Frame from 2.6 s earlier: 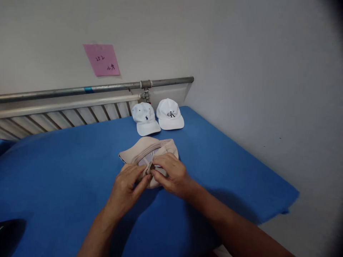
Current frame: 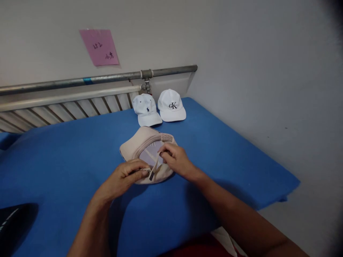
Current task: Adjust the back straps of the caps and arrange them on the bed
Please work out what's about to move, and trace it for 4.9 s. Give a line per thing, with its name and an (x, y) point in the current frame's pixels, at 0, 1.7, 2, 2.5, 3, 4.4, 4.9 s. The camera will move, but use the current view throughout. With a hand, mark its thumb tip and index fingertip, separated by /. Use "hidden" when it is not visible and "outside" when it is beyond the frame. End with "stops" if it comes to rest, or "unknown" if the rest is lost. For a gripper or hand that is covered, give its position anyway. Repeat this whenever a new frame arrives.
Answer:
beige baseball cap: (149, 154) (0, 198) stops
pale blue cap with small logo: (146, 110) (146, 110) (146, 110) (146, 110) (150, 126) (152, 161) (150, 158)
left hand: (148, 171)/(153, 173) outside (100, 167)/(99, 165) (145, 125)/(148, 125) (138, 143)/(137, 141) (136, 167)/(139, 165) (144, 164)/(147, 159)

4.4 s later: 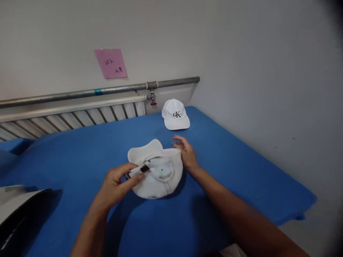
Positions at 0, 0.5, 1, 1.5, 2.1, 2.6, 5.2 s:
pale blue cap with small logo: (157, 170) (156, 167) (158, 170) (158, 172) (158, 173) (156, 175) (11, 180)
left hand: (142, 176)/(145, 174) (150, 173)/(153, 168) (157, 176)/(161, 167) (159, 179)/(161, 170) (156, 180)/(157, 164) (154, 181)/(156, 166) (33, 193)/(28, 192)
right hand: (174, 145)/(173, 141) (161, 183)/(154, 184) (162, 170)/(158, 168) (165, 173)/(161, 172) (162, 173)/(154, 173) (164, 173)/(161, 175) unknown

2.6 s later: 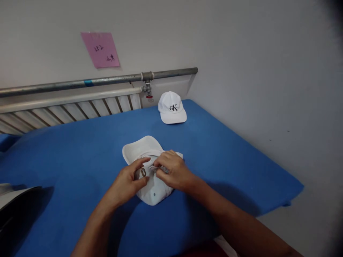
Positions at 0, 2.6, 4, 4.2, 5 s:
pale blue cap with small logo: (151, 170) (10, 174) hidden hidden (9, 176)
white CK cap: (172, 108) (172, 108) (169, 103) (168, 103) (134, 132)
left hand: (149, 176)/(152, 160) (19, 192)/(13, 191) (148, 150)/(147, 151) (147, 151)/(147, 152) (130, 153)/(130, 146)

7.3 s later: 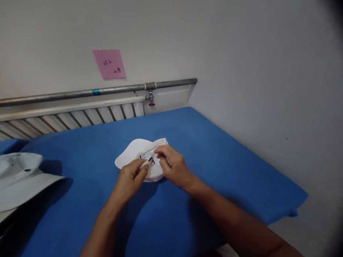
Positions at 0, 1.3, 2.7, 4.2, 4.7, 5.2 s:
white CK cap: (144, 159) (149, 148) (27, 160) stops
left hand: (149, 166)/(153, 165) (121, 159)/(124, 155) (131, 153)/(128, 152) (94, 148)/(112, 164) unknown
right hand: (163, 157)/(153, 154) (185, 135)/(185, 131) (174, 141)/(175, 141) (191, 126)/(177, 141) (186, 126)/(175, 143) unknown

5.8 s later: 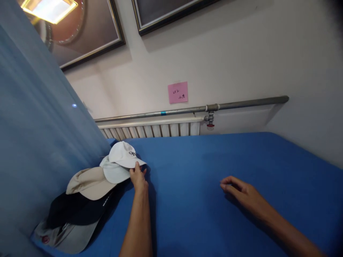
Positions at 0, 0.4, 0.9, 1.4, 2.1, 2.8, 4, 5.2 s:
white CK cap: (126, 155) (140, 143) (213, 202) (205, 197) (217, 188) (210, 185) (216, 205) (219, 208)
left hand: (137, 162)/(137, 164) (148, 162)/(145, 160) (174, 172)/(171, 173) (172, 168)/(169, 160) (198, 188)/(197, 182) (184, 175)/(185, 175) (196, 192)/(195, 192) (203, 197)/(202, 198)
right hand: (221, 184)/(221, 188) (222, 185)/(222, 188) (238, 182)/(232, 172) (229, 187)/(232, 191) (237, 180)/(239, 182) (233, 190)/(227, 180) (221, 194)/(229, 196) (216, 200)/(214, 204)

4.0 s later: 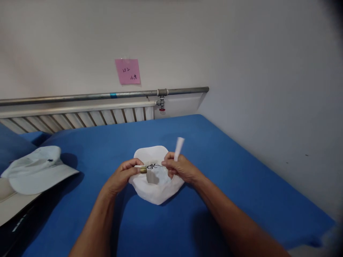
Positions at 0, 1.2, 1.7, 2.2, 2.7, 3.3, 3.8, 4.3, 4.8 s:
left hand: (143, 169)/(143, 170) (148, 171)/(148, 172) (148, 171)/(148, 169) (149, 169)/(149, 164) (149, 167)/(148, 165) (150, 166)/(149, 166) (150, 167)/(150, 167) (153, 170)/(150, 170) (154, 175)/(153, 177)
right hand: (163, 164)/(168, 164) (159, 171)/(158, 174) (162, 165)/(163, 167) (162, 166)/(163, 168) (162, 166)/(164, 169) (161, 168)/(163, 171) (159, 169)/(160, 172) (163, 172)/(161, 167) (162, 174)/(162, 171)

